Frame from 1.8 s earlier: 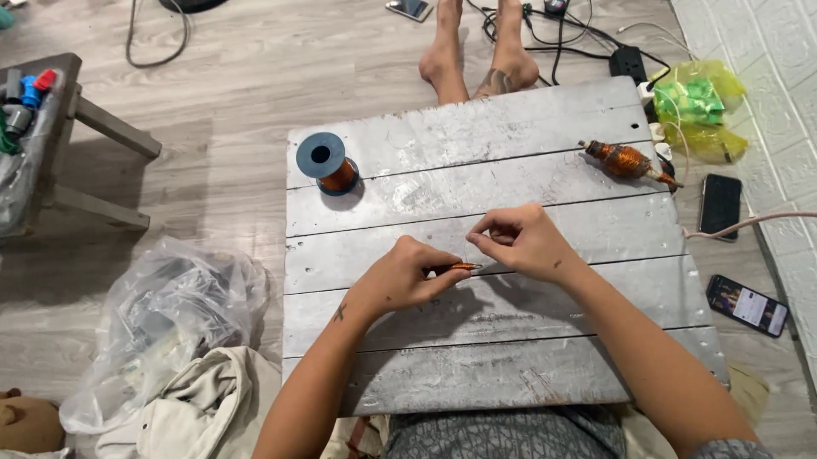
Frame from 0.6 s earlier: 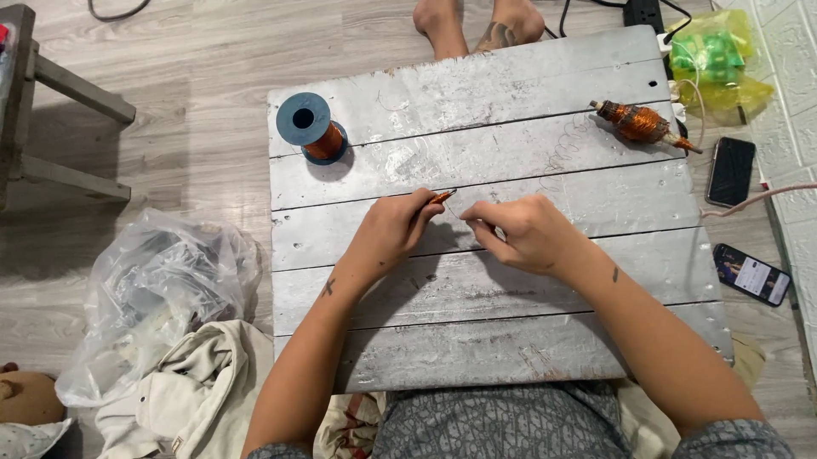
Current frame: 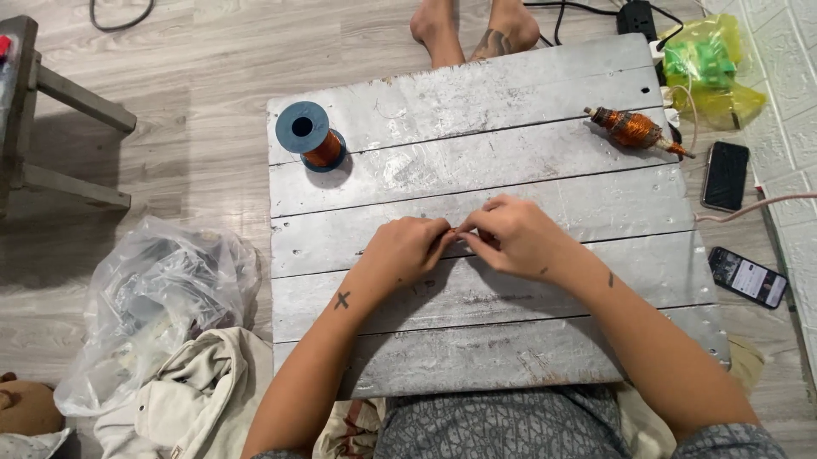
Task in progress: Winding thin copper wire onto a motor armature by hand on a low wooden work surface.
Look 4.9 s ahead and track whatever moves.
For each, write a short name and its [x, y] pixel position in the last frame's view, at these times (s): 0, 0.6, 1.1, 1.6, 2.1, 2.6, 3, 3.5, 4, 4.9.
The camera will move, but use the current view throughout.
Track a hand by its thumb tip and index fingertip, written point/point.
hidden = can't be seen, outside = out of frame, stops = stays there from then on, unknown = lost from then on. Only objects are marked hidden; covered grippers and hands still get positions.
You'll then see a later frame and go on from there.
thin metal shaft wound with copper wire: [453, 232] [451, 225] [436, 208] [448, 235] [453, 241] [445, 214] [447, 221] [450, 223] [442, 218] [438, 215]
left hand: [451, 236]/[442, 241] [450, 229]/[446, 245] [438, 218]/[438, 220] [450, 241]/[448, 242] [454, 248]/[448, 243] [442, 221]/[439, 215] [440, 228]/[440, 218] [441, 230]/[446, 223] [443, 222]/[446, 225] [439, 226]/[438, 221]

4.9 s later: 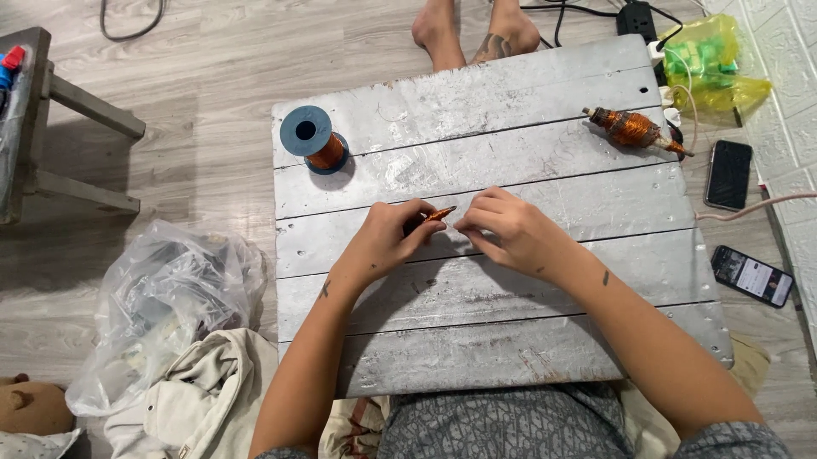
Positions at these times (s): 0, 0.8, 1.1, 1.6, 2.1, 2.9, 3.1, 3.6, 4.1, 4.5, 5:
thin metal shaft wound with copper wire: [438, 214] [445, 230] [454, 249] [442, 210] [452, 237] [438, 202] [447, 217] [443, 225] [455, 241] [440, 210] [448, 235]
left hand: [439, 225]/[437, 220] [450, 239]/[435, 231] [456, 257]/[453, 251] [443, 221]/[445, 208] [455, 241]/[451, 237] [438, 210]/[437, 215] [448, 225]/[450, 230] [444, 232]/[446, 232] [461, 246]/[457, 255] [442, 223]/[444, 223] [445, 242]/[448, 243]

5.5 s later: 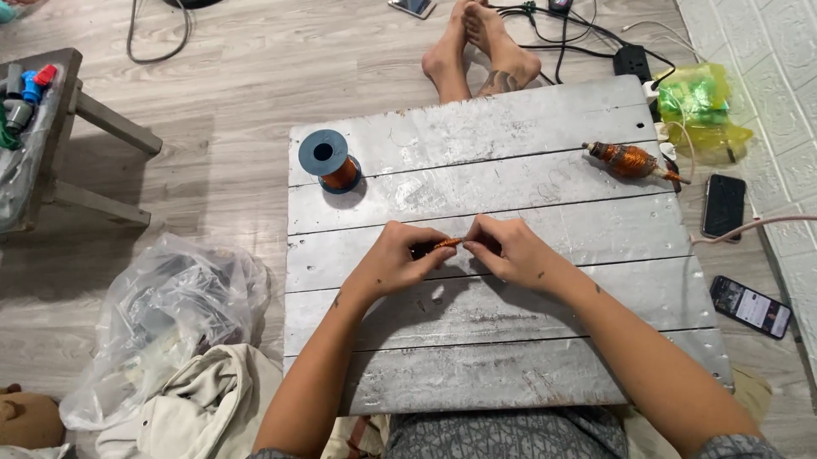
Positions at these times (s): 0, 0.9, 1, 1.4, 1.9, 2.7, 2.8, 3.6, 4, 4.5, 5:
thin metal shaft wound with copper wire: [446, 244] [466, 248] [468, 255] [451, 218] [461, 240] [454, 228] [459, 233] [463, 230] [453, 216] [461, 234] [448, 217]
left hand: [450, 250]/[455, 248] [461, 248]/[459, 250] [462, 255]/[459, 255] [447, 224]/[444, 221] [465, 242]/[460, 232] [461, 231]/[458, 222] [462, 234]/[461, 227] [465, 235]/[465, 225] [456, 220]/[453, 211] [460, 235]/[459, 229] [450, 221]/[447, 213]
right hand: [470, 249]/[472, 249] [476, 243]/[477, 240] [477, 237]/[478, 235] [476, 238]/[472, 230] [484, 222]/[477, 219] [473, 226]/[470, 220] [476, 219]/[471, 213] [475, 226]/[478, 223] [470, 236]/[475, 235] [477, 227]/[477, 226] [468, 239]/[472, 238]

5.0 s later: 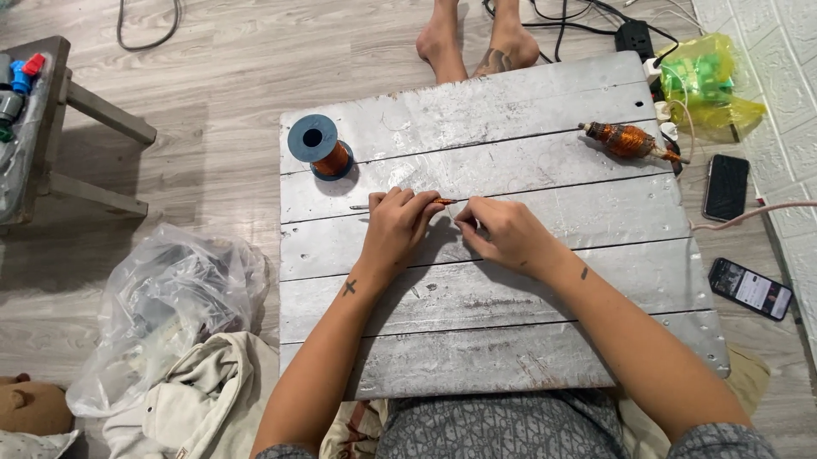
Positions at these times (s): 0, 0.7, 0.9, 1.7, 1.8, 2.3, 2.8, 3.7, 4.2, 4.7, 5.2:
thin metal shaft wound with copper wire: [442, 201] [449, 205] [448, 204] [450, 213] [450, 211] [459, 228] [449, 211] [456, 206] [471, 244] [454, 205] [454, 215]
left hand: [443, 205]/[440, 197] [450, 207]/[446, 197] [449, 211]/[444, 198] [441, 220]/[433, 213] [441, 217]/[433, 212] [451, 228]/[448, 225] [442, 218]/[432, 212] [442, 213]/[437, 212] [457, 245]/[454, 242] [448, 217]/[443, 223] [447, 222]/[434, 227]
right hand: [462, 224]/[466, 222] [461, 219]/[473, 226] [469, 216]/[474, 216] [469, 218]/[480, 220] [468, 220]/[479, 221] [476, 220]/[475, 216] [470, 234]/[477, 232] [471, 225]/[472, 225] [481, 213]/[479, 210] [471, 230]/[472, 227] [474, 225]/[462, 221]

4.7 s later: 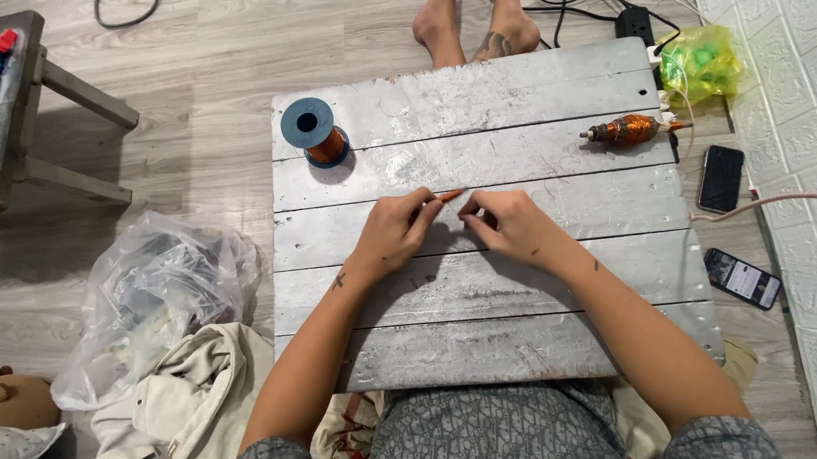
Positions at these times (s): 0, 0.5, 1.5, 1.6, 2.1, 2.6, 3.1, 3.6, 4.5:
thin metal shaft wound with copper wire: [448, 195] [449, 205] [419, 181] [427, 188] [444, 188] [453, 243] [427, 177] [458, 228] [422, 174]
left hand: [442, 207]/[437, 213] [441, 213]/[428, 217] [408, 182]/[422, 199] [416, 196]/[430, 202] [434, 203]/[446, 214] [444, 244]/[451, 253] [419, 189]/[433, 206] [451, 232]/[461, 245] [411, 183]/[425, 212]
right hand: [465, 220]/[467, 217] [469, 216]/[456, 211] [476, 192]/[462, 196] [474, 192]/[462, 194] [458, 217]/[447, 216] [455, 231]/[456, 232] [464, 200]/[461, 202] [483, 194]/[478, 198] [468, 204]/[465, 201]

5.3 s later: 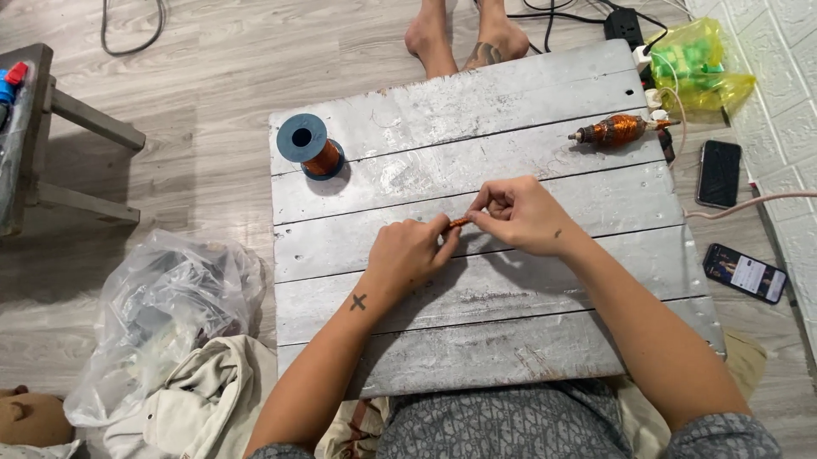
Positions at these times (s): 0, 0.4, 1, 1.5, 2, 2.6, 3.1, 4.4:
thin metal shaft wound with copper wire: [457, 222] [441, 192] [456, 218] [452, 195] [453, 212] [451, 224] [458, 245] [436, 194]
left hand: [456, 232]/[438, 235] [438, 203]/[435, 221] [452, 229]/[447, 225] [444, 203]/[454, 212] [448, 222]/[441, 230] [444, 232]/[441, 238] [451, 250]/[449, 255] [433, 207]/[439, 227]

